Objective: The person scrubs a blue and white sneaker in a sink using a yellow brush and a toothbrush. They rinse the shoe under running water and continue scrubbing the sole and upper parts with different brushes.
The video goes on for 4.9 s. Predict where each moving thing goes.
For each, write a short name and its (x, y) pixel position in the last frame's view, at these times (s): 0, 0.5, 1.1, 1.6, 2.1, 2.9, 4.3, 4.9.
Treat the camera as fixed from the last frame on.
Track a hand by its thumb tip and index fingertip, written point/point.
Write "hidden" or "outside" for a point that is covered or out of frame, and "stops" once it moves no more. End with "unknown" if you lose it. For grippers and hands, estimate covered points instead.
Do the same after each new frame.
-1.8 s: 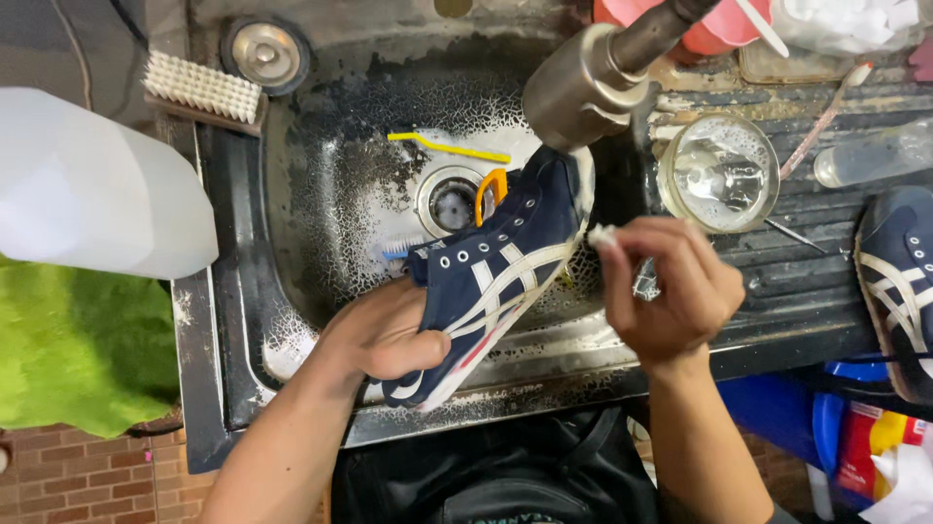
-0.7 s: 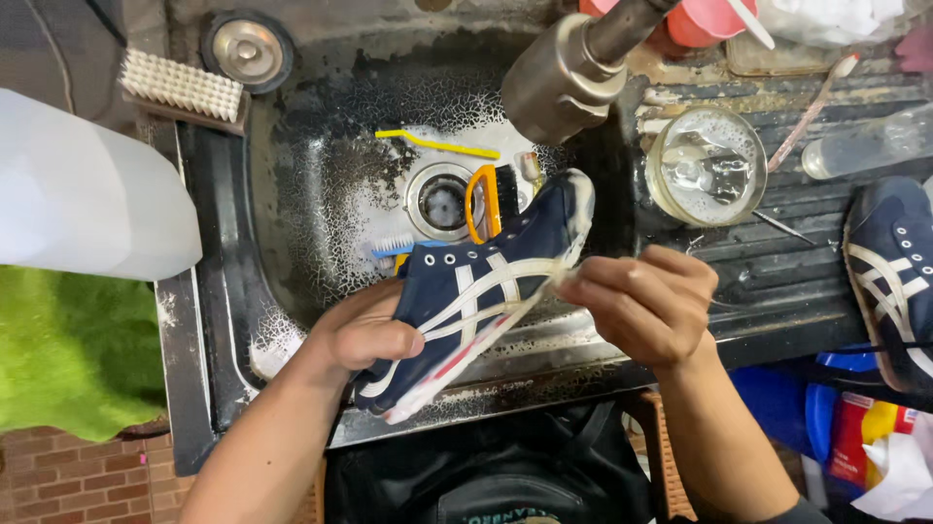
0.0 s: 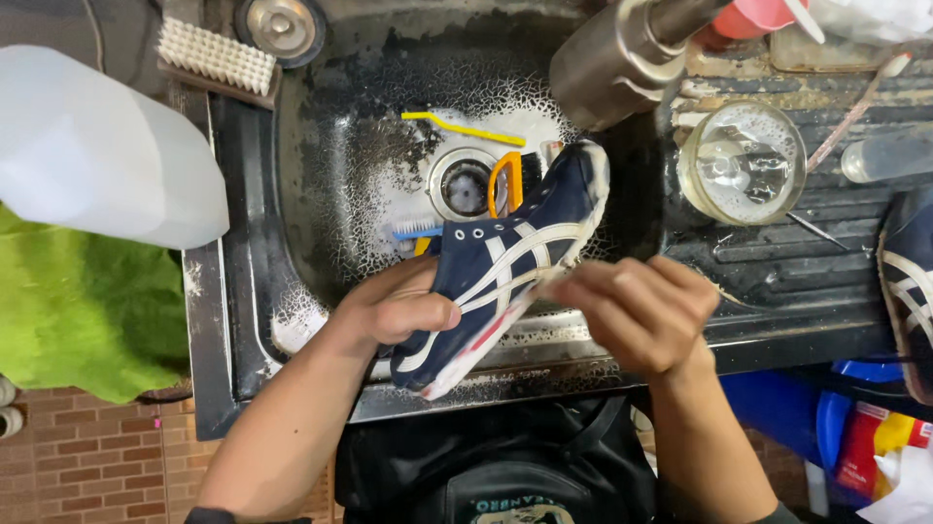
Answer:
navy and white sneaker: (503, 269) (501, 274) (526, 319) (522, 365) (508, 361) (507, 360) (503, 341) (492, 346)
small worn white sponge piece: (542, 285) (560, 268) (637, 253) (703, 240) (633, 308) (660, 283) (493, 487) (525, 462)
left hand: (455, 317)/(465, 316) (458, 310)/(467, 308) (417, 307)/(507, 263) (401, 375)/(522, 286) (370, 376)/(508, 311) (358, 374)/(497, 317) (381, 368)/(495, 307) (415, 368)/(474, 309)
right hand: (549, 307)/(544, 312) (585, 282)/(577, 281) (771, 165)/(781, 177) (699, 248)/(699, 247) (670, 330)/(627, 326) (678, 295)/(654, 302) (541, 490)/(512, 468) (550, 472)/(528, 458)

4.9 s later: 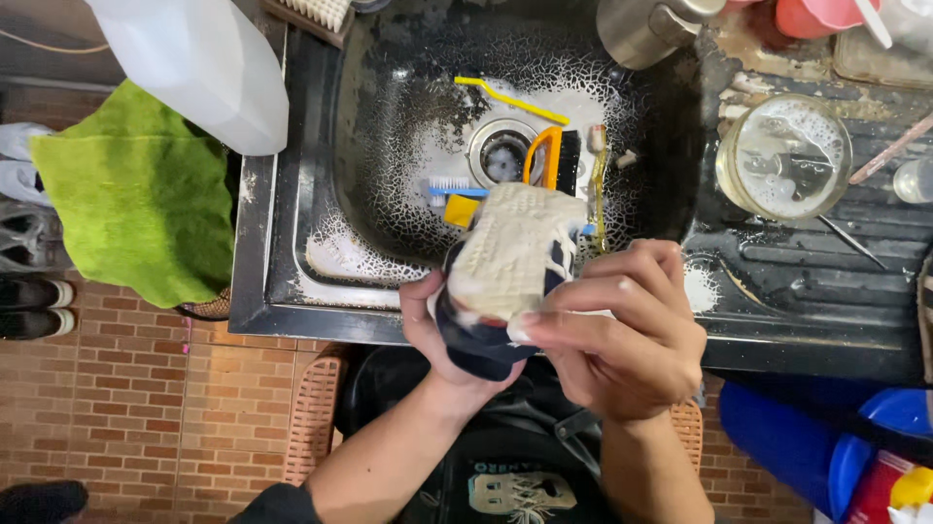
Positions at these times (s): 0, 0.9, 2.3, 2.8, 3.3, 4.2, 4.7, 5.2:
navy and white sneaker: (507, 274) (449, 240) hidden hidden (535, 260) (504, 281) (517, 269) (533, 273)
small worn white sponge piece: (520, 329) (619, 324) hidden hidden hidden hidden hidden hidden
white sponge cube: hidden hidden hidden hidden (808, 148) (679, 181) (653, 244) (578, 287)
left hand: (434, 281)/(496, 239) (501, 363)/(517, 339) unknown
right hand: (541, 334)/(524, 332) (626, 320)/(631, 325) outside unknown

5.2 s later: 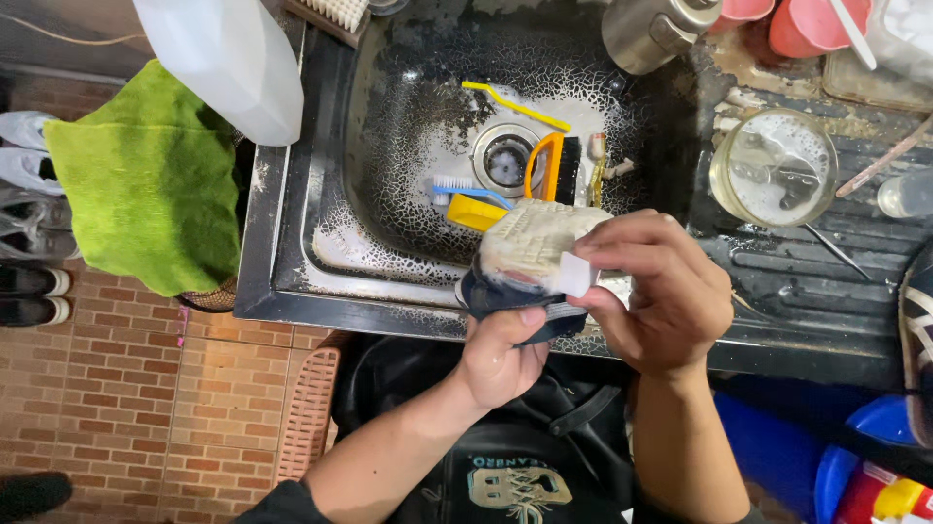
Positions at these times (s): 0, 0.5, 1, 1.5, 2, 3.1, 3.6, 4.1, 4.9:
navy and white sneaker: (532, 265) (529, 254) (533, 267) (547, 276) (525, 236) (528, 240) (526, 243) (560, 223) (554, 220)
white sponge cube: (574, 274) (584, 276) (577, 277) (616, 265) (567, 233) (600, 208) (584, 221) (656, 249) (674, 235)
left hand: (535, 319)/(545, 255) (534, 321)/(545, 249) (537, 327)/(552, 287) (533, 324)/(566, 260) (505, 297)/(537, 239) (478, 307)/(525, 226) (493, 315)/(531, 238) (594, 288)/(604, 257) (597, 293)/(598, 253)
right hand: (579, 301)/(591, 269) (602, 295)/(603, 265) (598, 291)/(598, 268) (638, 277)/(632, 264) (592, 246)/(580, 233) (626, 210)/(617, 215) (606, 223)/(597, 226) (658, 268)/(678, 247) (687, 257)/(695, 251)

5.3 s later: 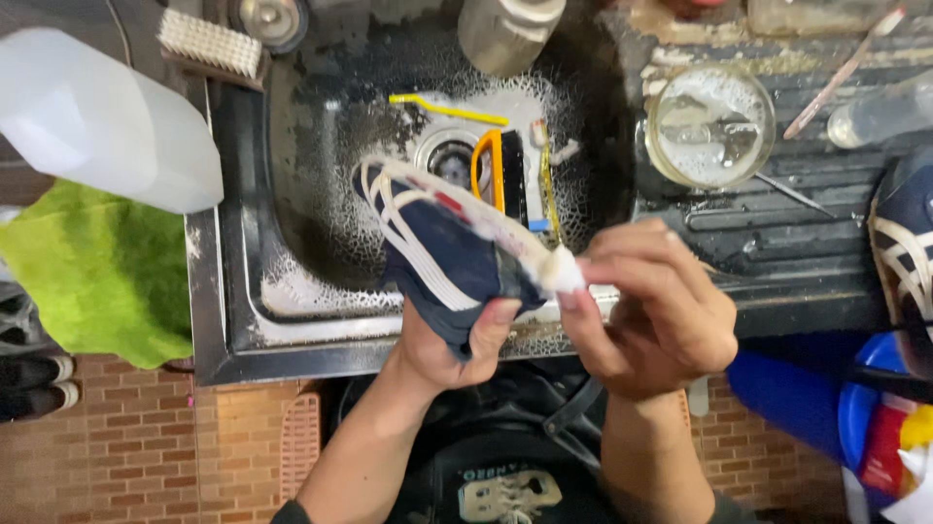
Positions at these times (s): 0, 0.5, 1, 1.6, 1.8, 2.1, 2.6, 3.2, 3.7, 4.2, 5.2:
navy and white sneaker: (449, 247) (433, 258) (413, 257) (377, 236) (401, 250) (396, 246) (386, 235) (435, 253) (467, 291) (371, 282) (420, 331)
white sponge cube: (561, 271) (568, 274) (559, 284) (527, 281) (503, 268) (495, 258) (506, 278) (496, 262) (477, 175) (606, 227) (635, 250)
left hand: (508, 319)/(501, 271) (507, 329)/(521, 301) (500, 340)/(518, 301) (491, 328)/(506, 299) (517, 311)/(522, 295) (504, 311)/(516, 286) (486, 334)/(503, 302) (491, 388)/(475, 392) (493, 420)/(513, 407) (299, 434)/(284, 261) (370, 266)/(446, 256)
right hand: (570, 285)/(587, 277) (577, 286)/(594, 282) (569, 294)/(585, 298) (536, 292)/(548, 297) (510, 276)/(522, 281) (504, 262)/(513, 264) (514, 287)/(527, 293) (499, 263)/(509, 267) (488, 177)/(499, 195) (618, 238)/(605, 232) (648, 273)/(641, 261)

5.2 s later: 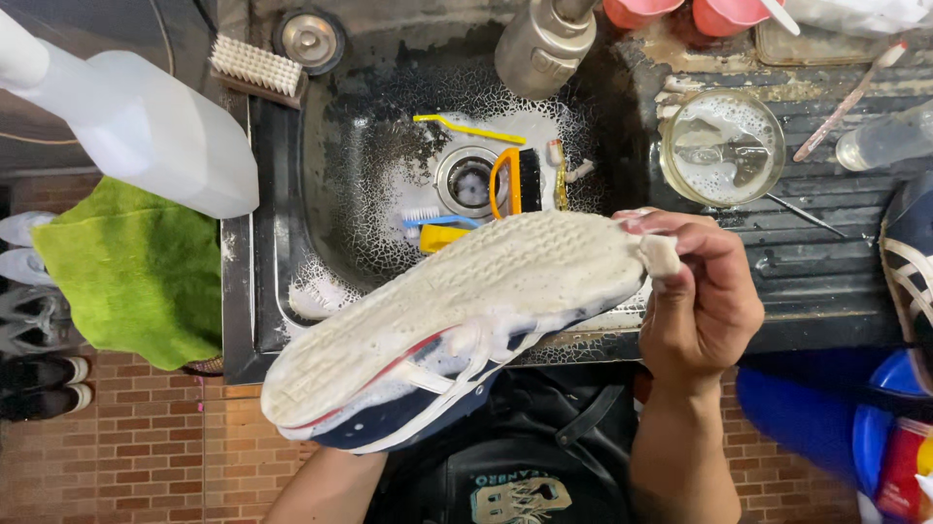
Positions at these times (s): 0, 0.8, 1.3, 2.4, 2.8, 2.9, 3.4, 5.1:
navy and white sneaker: (452, 327) (461, 348) (458, 334) (473, 328) (479, 288) (481, 294) (482, 295) (485, 271)
white sponge cube: (659, 255) (494, 300) (455, 338) (473, 361) (506, 445) (512, 387) (458, 458) (459, 460)
left hand: (405, 266)/(480, 257) (509, 314)/(492, 321) (481, 270)/(472, 296) (465, 270)/(480, 319) (458, 314)/(443, 273) (483, 336)/(467, 260) (449, 316)/(463, 280) (468, 279)/(492, 282)
right hand: (672, 275)/(663, 266) (540, 303)/(521, 298) (497, 332)/(487, 332) (514, 365)/(494, 373) (525, 444)/(532, 437) (525, 421)/(534, 412) (499, 435)/(487, 444) (471, 477)/(479, 478)

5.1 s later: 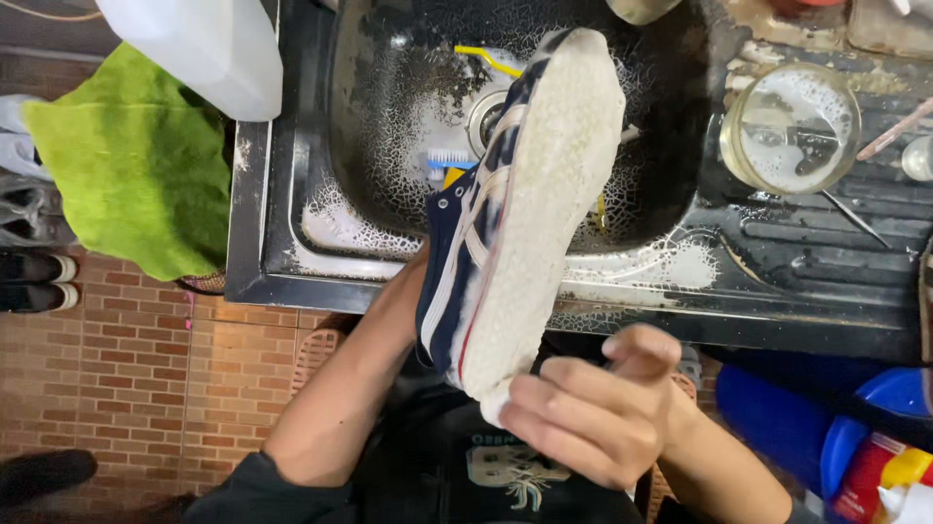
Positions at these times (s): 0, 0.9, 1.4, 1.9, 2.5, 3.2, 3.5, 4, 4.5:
navy and white sneaker: (522, 218) (470, 198) (532, 254) (543, 339) (542, 348) (513, 364) (514, 351) (496, 373) (485, 384)
white sponge cube: (497, 403) (541, 371) (646, 308) (684, 291) (737, 268) (701, 305) (683, 313) (709, 298) (714, 292)
left hand: (504, 224)/(526, 232) (479, 210)/(464, 174) (513, 377)/(552, 281) (443, 502)/(476, 465) (456, 440)/(462, 433) (416, 443)/(449, 410) (424, 438)/(462, 432) (402, 443)/(427, 415) (384, 438)/(429, 409)
right hand: (512, 422)/(513, 424) (597, 365)/(571, 374) (660, 339)/(633, 311) (683, 304)/(664, 301) (730, 297)/(748, 295) (669, 345)/(713, 332) (707, 337)/(696, 331) (708, 318)/(723, 303) (733, 305)/(702, 293)

